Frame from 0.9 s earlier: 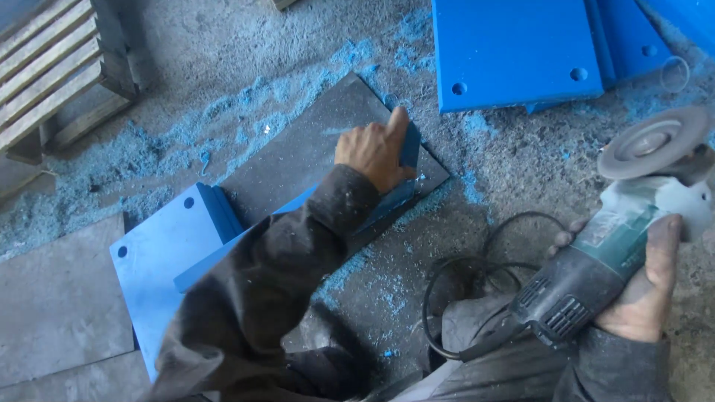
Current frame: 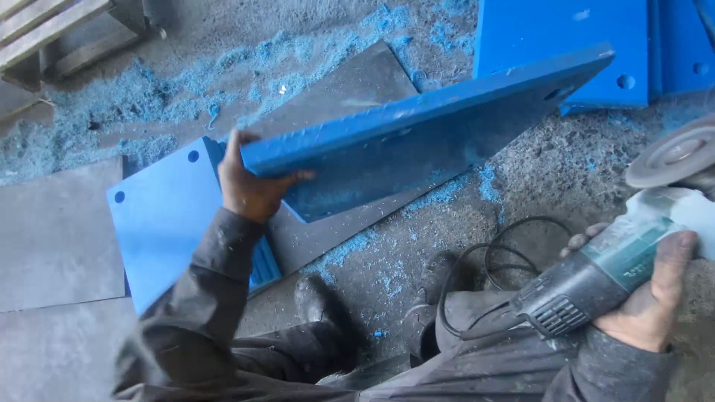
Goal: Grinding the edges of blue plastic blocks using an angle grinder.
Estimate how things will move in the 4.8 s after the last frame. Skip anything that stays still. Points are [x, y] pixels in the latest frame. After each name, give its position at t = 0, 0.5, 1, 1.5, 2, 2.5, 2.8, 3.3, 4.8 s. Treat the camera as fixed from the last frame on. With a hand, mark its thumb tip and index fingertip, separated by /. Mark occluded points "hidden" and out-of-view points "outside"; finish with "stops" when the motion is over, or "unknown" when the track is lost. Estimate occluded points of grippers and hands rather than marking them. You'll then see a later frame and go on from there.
blue plastic block: [422, 140] [368, 203] [355, 204] [342, 204] [347, 203] [348, 198] [352, 197] [347, 204] [344, 206]
angle grinder: [631, 246] [625, 270] [543, 140] [477, 164] [529, 146] [600, 140] [597, 133] [523, 159] [240, 219]
left hand: [311, 175]/[262, 143] [283, 241]/[247, 228] [278, 234]/[249, 221] [273, 229]/[247, 219] [273, 229]/[249, 218] [264, 228]/[247, 218] [269, 229]/[249, 218] [275, 229]/[251, 218] [269, 220]/[253, 209]
right hand: [677, 246]/[617, 218] [644, 272]/[631, 239] [510, 179]/[586, 130] [460, 208]/[522, 152] [509, 186]/[592, 136] [561, 187]/[667, 150] [556, 179]/[652, 137] [502, 205]/[582, 157] [250, 260]/[271, 203]

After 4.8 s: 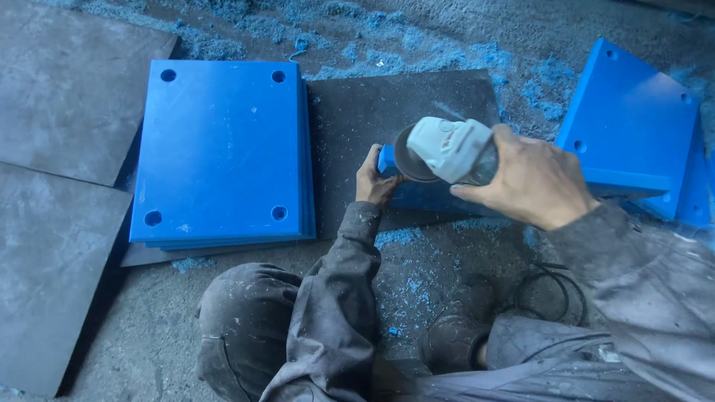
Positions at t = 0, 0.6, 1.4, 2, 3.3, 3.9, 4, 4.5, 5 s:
blue plastic block: [508, 188] [513, 182] [506, 190] [507, 189] [517, 188] [500, 193] [509, 190] [495, 196] [512, 203]
angle grinder: [458, 154] [445, 150] [470, 163] [467, 161] [470, 163] [568, 181] [517, 172] [669, 207] outside
left hand: [411, 170]/[393, 152] [414, 175]/[398, 151] [404, 176]/[391, 155] [409, 177]/[393, 156] [412, 181]/[396, 156] [413, 182]/[398, 163] [413, 181]/[397, 161] [411, 188]/[394, 171] [406, 195]/[388, 180]
right hand: [457, 196]/[499, 153] [444, 188]/[484, 149] [473, 198]/[512, 152] [470, 202]/[511, 153] [474, 203]/[514, 163] [561, 220]/[616, 186] [514, 207]/[557, 169] [655, 240]/outside [702, 242]/outside

